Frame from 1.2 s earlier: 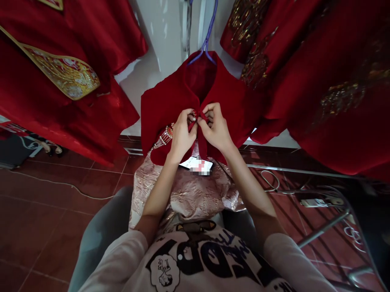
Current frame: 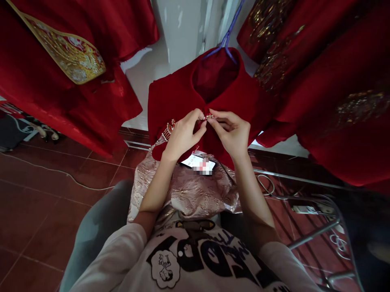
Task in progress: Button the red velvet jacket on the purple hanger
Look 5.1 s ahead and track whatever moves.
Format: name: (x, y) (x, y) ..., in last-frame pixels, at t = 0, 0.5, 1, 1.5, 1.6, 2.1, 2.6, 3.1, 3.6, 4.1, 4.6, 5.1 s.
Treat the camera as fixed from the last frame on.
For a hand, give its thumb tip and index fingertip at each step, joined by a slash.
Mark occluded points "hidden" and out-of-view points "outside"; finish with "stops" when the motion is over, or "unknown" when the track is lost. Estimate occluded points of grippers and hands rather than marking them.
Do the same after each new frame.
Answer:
left hand: (203, 123)/(204, 123) (203, 123)/(204, 124) (208, 126)/(208, 130) (198, 121)/(193, 117) (198, 125)/(194, 117) (200, 122)/(204, 115) (202, 120)/(204, 114) (202, 119)/(207, 115) (203, 119)/(210, 116) (168, 113)/(172, 109) (167, 131)/(171, 128) (169, 131)/(176, 128)
right hand: (208, 120)/(208, 111) (205, 121)/(207, 112) (208, 115)/(211, 112) (211, 118)/(212, 114) (211, 118)/(211, 114) (210, 117)/(208, 113) (206, 116)/(207, 112) (206, 118)/(212, 110) (207, 117)/(210, 108) (213, 131)/(219, 119) (191, 148)/(192, 141) (197, 140)/(199, 134)

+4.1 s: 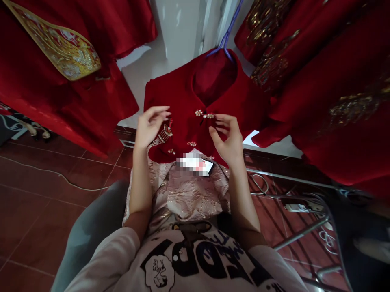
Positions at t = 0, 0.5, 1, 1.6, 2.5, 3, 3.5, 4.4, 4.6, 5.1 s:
left hand: (166, 114)/(170, 110) (165, 132)/(169, 129) (167, 132)/(174, 128) (166, 131)/(173, 127) (169, 130)/(175, 127) (173, 131)/(175, 127) (172, 130)/(175, 121) (174, 158)/(180, 155) (172, 159)/(177, 159) (162, 147)/(164, 146)
right hand: (212, 133)/(217, 120) (189, 149)/(190, 142) (195, 142)/(197, 135) (202, 136)/(211, 128) (179, 131)/(180, 128) (178, 130)/(178, 124) (178, 128)/(179, 124) (194, 154)/(195, 151) stops

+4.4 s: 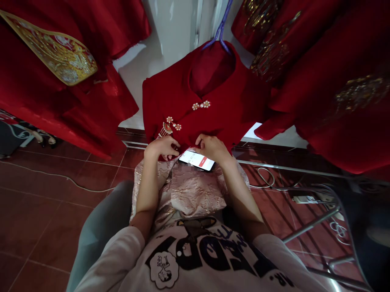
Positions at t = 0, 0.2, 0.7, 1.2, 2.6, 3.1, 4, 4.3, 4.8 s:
left hand: (176, 155)/(181, 151) (173, 156)/(178, 156) (163, 145)/(165, 144) (160, 145)/(158, 141) (177, 149)/(169, 148) (175, 146)/(168, 146) (173, 147)/(173, 148) (172, 146)/(173, 146) (174, 151)/(173, 149)
right hand: (195, 149)/(197, 147) (196, 150)/(197, 147) (196, 149)/(196, 147) (197, 146)/(199, 144) (179, 144)/(177, 142) (180, 145)/(178, 141) (179, 143)/(175, 141) (183, 151)/(180, 143) (191, 145)/(193, 140)

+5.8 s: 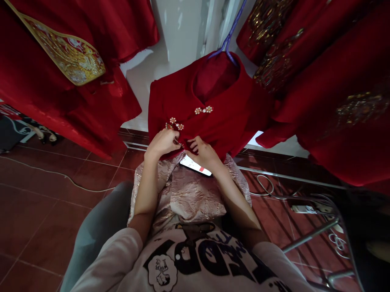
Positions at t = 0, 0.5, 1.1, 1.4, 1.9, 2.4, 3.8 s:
red velvet jacket: (205, 110) (206, 110) (206, 111) (205, 110) (206, 110) (206, 110) (220, 107)
left hand: (177, 146)/(174, 146) (179, 147)/(173, 146) (180, 149)/(175, 147) (182, 149)/(177, 146) (178, 118)/(178, 127) (179, 126)/(179, 127) (210, 110)/(210, 111)
right hand: (186, 152)/(188, 144) (185, 151)/(189, 145) (184, 152)/(190, 145) (186, 149)/(189, 147) (196, 149)/(200, 144) (191, 155)/(195, 150) (230, 143)/(237, 134)

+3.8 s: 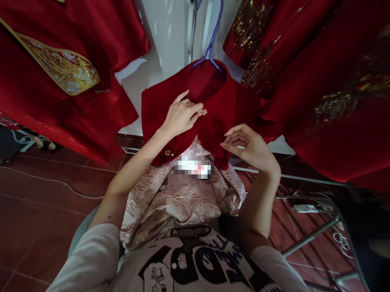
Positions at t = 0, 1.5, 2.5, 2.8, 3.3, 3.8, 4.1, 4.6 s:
red velvet jacket: (205, 112) (199, 115) (200, 129) stops
purple hanger: (208, 57) (208, 57) (208, 57) (208, 57) (208, 57) (199, 54) (200, 54) (211, 56)
pink brocade dress: (186, 196) (187, 183) (186, 186) (187, 188) (188, 192) stops
left hand: (199, 115)/(200, 115) (148, 104)/(139, 111) (153, 120)/(153, 126) (178, 130)/(176, 132) (203, 131)/(200, 131) (186, 135)/(185, 136) (189, 136)/(187, 136) (212, 140)/(211, 140)
right hand: (219, 145)/(226, 136) (246, 105)/(251, 110) (256, 118)/(245, 110) (259, 123)/(251, 125) (239, 140)/(237, 143) (260, 133)/(259, 131) (265, 126)/(264, 126) (249, 89)/(244, 90)

